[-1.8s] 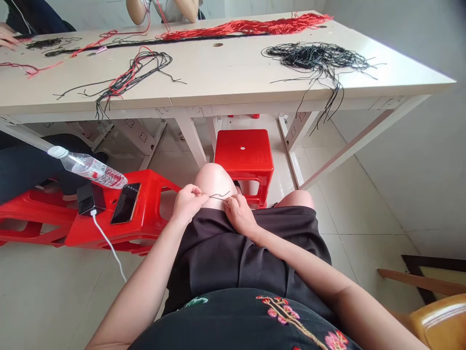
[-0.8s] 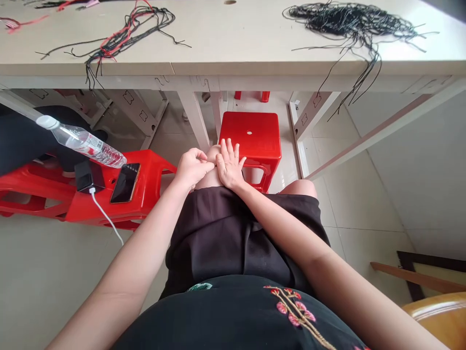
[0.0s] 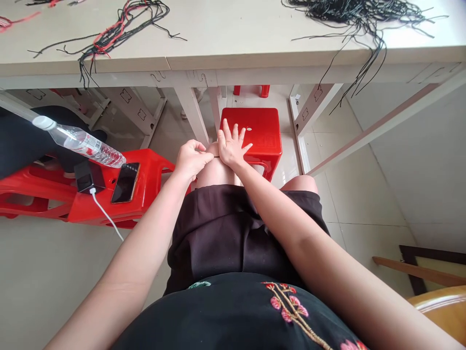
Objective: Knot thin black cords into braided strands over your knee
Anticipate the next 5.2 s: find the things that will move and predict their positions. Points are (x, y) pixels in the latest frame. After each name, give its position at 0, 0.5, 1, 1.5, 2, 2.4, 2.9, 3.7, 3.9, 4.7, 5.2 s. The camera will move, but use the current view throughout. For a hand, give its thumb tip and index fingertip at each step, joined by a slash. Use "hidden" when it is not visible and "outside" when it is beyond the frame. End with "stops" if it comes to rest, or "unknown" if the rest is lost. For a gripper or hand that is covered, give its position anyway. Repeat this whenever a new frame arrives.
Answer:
left hand: (211, 160)/(203, 150) (209, 158)/(201, 148) (210, 156)/(202, 147) (212, 158)/(205, 149) (207, 159)/(203, 151) (201, 158)/(201, 153) (208, 160)/(204, 154) (203, 159)/(202, 157) (205, 165)/(202, 156) (203, 168)/(200, 158) (204, 168)/(202, 167)

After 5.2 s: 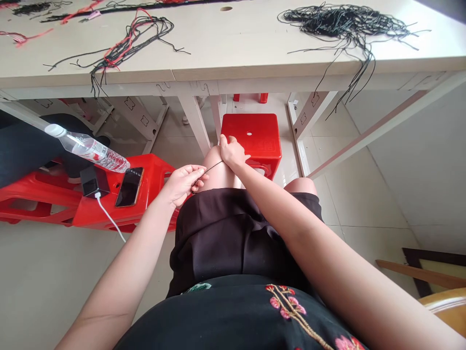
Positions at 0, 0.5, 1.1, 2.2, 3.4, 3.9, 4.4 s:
thin black cord: (213, 166) (211, 166) (213, 168) (209, 171) (221, 159) (224, 159) (228, 159)
left hand: (208, 172)/(206, 171) (202, 174)/(205, 167) (205, 178)/(203, 171) (194, 185)/(192, 180) (223, 164)/(225, 154) (220, 163)/(226, 152) (215, 159)/(205, 150)
right hand: (222, 134)/(226, 140) (222, 134)/(224, 142) (223, 135)/(223, 143) (223, 136)/(222, 144) (222, 135)/(221, 144) (220, 135)/(219, 147) unknown

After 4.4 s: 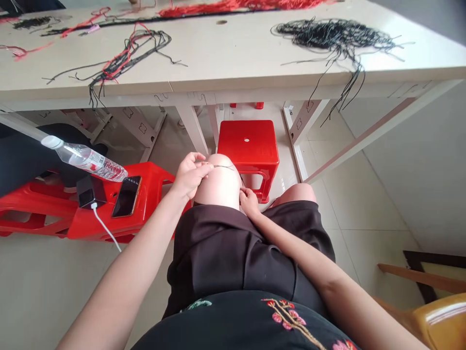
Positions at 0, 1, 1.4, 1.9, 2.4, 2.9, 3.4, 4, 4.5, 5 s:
thin black cord: (226, 168) (220, 182) (222, 183) (220, 187) (220, 170) (218, 166) (216, 164) stops
left hand: (214, 169)/(204, 160) (214, 184)/(206, 179) (213, 187)/(206, 181) (216, 185)/(208, 180) (214, 174)/(204, 164) (212, 169)/(202, 158) (211, 167)/(202, 157) stops

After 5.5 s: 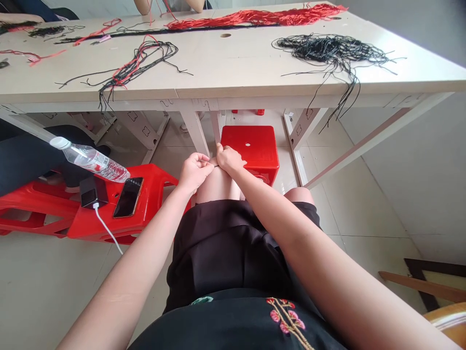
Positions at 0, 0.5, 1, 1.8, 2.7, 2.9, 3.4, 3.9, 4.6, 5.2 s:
thin black cord: (216, 165) (216, 165) (214, 168) (214, 167) (213, 169) (211, 172) (206, 176) (203, 182) (201, 183) (199, 184)
left hand: (214, 168)/(208, 162) (214, 169)/(210, 163) (211, 173)/(210, 164) (207, 171)/(210, 163) (207, 170)/(209, 167) (203, 181)/(203, 178) (192, 187)/(191, 180) (185, 199)/(185, 194) (179, 201)/(178, 198) (173, 204)/(173, 196)

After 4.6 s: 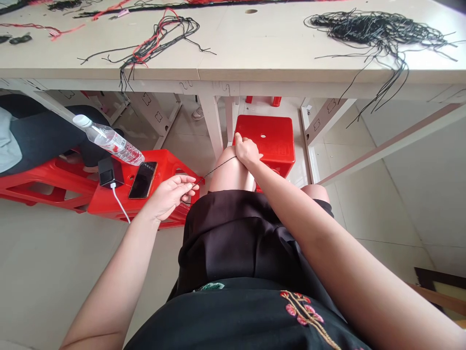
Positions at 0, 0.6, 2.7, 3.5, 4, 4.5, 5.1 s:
thin black cord: (216, 169) (214, 171) (270, 125) (302, 136) (307, 209) (281, 189) (280, 186)
left hand: (195, 186)/(193, 182) (189, 188)/(188, 181) (272, 27)/(230, 14) (291, 146)/(261, 142) (285, 165)/(256, 159) (280, 182)/(256, 177) (284, 186)/(261, 184)
right hand: (238, 131)/(235, 146) (238, 132)/(235, 146) (289, 169)/(264, 174) (297, 230)/(281, 215) (277, 200)/(306, 178) (275, 192)/(268, 193) (280, 188)/(278, 198)

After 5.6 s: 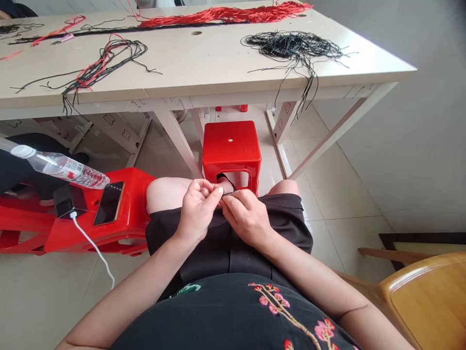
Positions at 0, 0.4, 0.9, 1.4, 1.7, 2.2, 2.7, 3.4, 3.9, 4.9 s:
left hand: (225, 189)/(210, 189) (226, 189)/(211, 189) (225, 190)/(213, 189) (226, 190)/(211, 190) (226, 190)/(211, 189) (224, 190)/(213, 187) (223, 190)/(211, 187) (227, 189)/(211, 187) (228, 190)/(213, 187) (226, 194)/(219, 186)
right hand: (226, 203)/(222, 206) (230, 196)/(229, 199) (229, 198)/(226, 199) (228, 195)/(226, 197) (229, 196)/(226, 197) (229, 194)/(226, 196) (230, 198)/(223, 198) (228, 202)/(222, 204) (231, 195)/(230, 201) (233, 193)/(224, 200)

